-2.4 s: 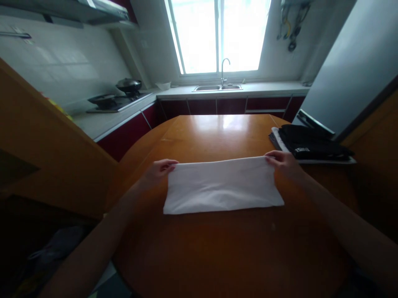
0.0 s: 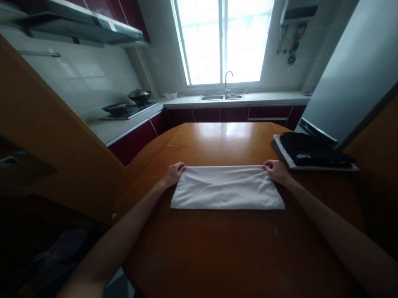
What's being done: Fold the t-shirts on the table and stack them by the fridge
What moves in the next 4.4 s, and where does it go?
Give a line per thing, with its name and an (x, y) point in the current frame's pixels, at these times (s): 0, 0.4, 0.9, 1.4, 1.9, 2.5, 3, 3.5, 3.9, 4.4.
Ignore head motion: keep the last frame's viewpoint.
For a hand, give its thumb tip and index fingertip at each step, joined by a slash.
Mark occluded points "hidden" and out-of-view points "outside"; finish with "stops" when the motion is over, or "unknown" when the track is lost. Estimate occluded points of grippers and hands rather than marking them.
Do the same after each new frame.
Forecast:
white t-shirt: (226, 187) (226, 186) (226, 186) (226, 186) (226, 186) (225, 186) (229, 175) (229, 173) (231, 173) (228, 186)
left hand: (186, 167)/(186, 168) (210, 177)/(213, 169) (224, 182)/(224, 171) (217, 178)/(216, 168) (190, 166)/(190, 165) (190, 169)/(187, 167) (181, 155)/(180, 152) (177, 151)/(178, 150) (172, 149)/(174, 149) (188, 162)/(187, 165)
right hand: (264, 167)/(262, 168) (244, 171)/(243, 162) (229, 181)/(230, 169) (245, 172)/(248, 163) (260, 164)/(259, 160) (258, 168)/(258, 167) (271, 154)/(272, 151) (277, 152)/(277, 148) (284, 151)/(284, 147) (264, 160)/(266, 158)

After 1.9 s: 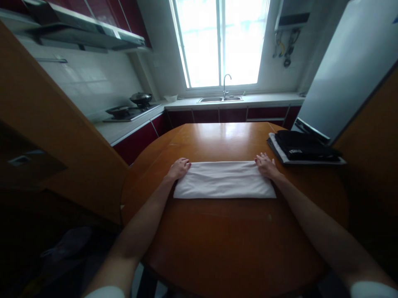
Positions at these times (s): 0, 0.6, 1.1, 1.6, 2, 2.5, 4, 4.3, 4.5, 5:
white t-shirt: (224, 180) (224, 179) (226, 167) (226, 164) (227, 162) (226, 178) (227, 178) (227, 178) (227, 178) (211, 179)
left hand: (191, 163)/(190, 162) (191, 165)/(188, 164) (183, 151)/(182, 149) (179, 148)/(180, 147) (175, 145)/(176, 145) (189, 157)/(188, 161) (222, 176)/(221, 167) (221, 176)/(221, 168) (221, 175)/(222, 165) (223, 168)/(223, 158)
right hand: (256, 159)/(255, 156) (254, 163)/(254, 162) (265, 149)/(266, 146) (270, 146)/(270, 143) (275, 145)/(275, 142) (259, 155)/(261, 153) (257, 172)/(263, 170) (256, 171)/(255, 166) (257, 170)/(253, 160) (225, 178)/(222, 163)

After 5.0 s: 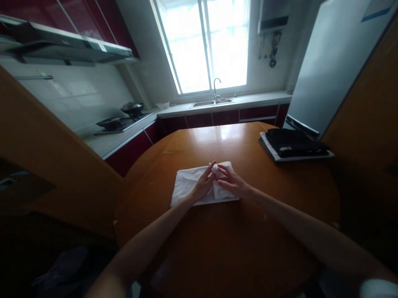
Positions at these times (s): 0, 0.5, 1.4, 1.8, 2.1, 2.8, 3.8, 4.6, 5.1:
white t-shirt: (204, 185) (199, 183) (195, 187) (196, 187) (196, 187) (196, 187) (195, 185) (232, 145) (339, 135)
left hand: (216, 172)/(216, 162) (199, 172)/(197, 160) (181, 192)/(188, 172) (189, 174)/(189, 164) (199, 176)/(195, 167) (194, 175)/(190, 166) (182, 167)/(178, 166) (200, 140)/(191, 130) (293, 132)/(285, 122)
right hand: (217, 183)/(214, 167) (216, 198)/(209, 184) (219, 202)/(205, 200) (212, 202)/(203, 190) (212, 196)/(206, 183) (202, 177)/(206, 165) (211, 169)/(215, 166) (251, 139)/(250, 136) (364, 131)/(366, 127)

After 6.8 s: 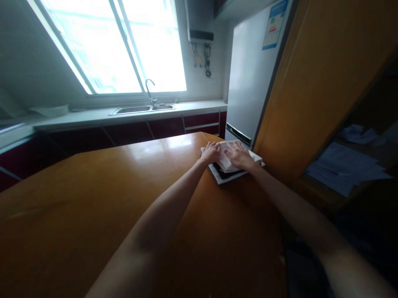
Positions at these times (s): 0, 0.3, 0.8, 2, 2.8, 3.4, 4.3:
white t-shirt: (230, 158) (230, 158) (230, 158) (230, 158) (230, 158) (236, 160) (149, 245)
left hand: (223, 148)/(222, 144) (211, 147)/(208, 140) (145, 215)/(147, 200) unknown
right hand: (224, 151)/(227, 145) (226, 152)/(230, 144) (159, 208)/(164, 193) (144, 239)/(148, 216) (140, 238)/(145, 216) (221, 159)/(223, 156) (162, 210)/(163, 213)

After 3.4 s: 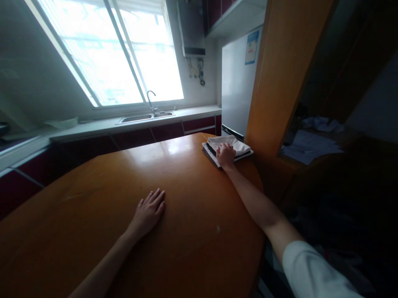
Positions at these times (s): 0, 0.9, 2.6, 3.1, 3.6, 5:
white t-shirt: (229, 147) (175, 197) (6, 137) (51, 164) (83, 183) (83, 183)
black t-shirt with white and yellow print: (212, 151) (212, 151) (212, 151) (212, 151) (227, 148) (28, 126)
right hand: (218, 147)/(219, 146) (180, 178)/(180, 182) (178, 194)/(178, 192) (178, 192)/(176, 193) (221, 154)/(223, 153) (192, 178)/(191, 181)

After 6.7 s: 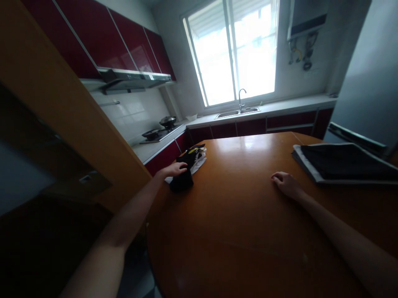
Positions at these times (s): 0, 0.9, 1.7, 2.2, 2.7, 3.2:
plain black t-shirt: (345, 161) (348, 155) (246, 192) (218, 134) (193, 152) (194, 152)
left hand: (188, 171)/(186, 168) (199, 158)/(198, 150) (240, 180)/(243, 178) (190, 100)/(189, 94) (188, 165)/(186, 162) (197, 173)/(195, 170)
right hand: (274, 177)/(271, 178) (313, 158)/(311, 160) (287, 164)/(282, 164) (288, 167)/(283, 167) (284, 169)/(280, 170) (306, 163)/(307, 159)

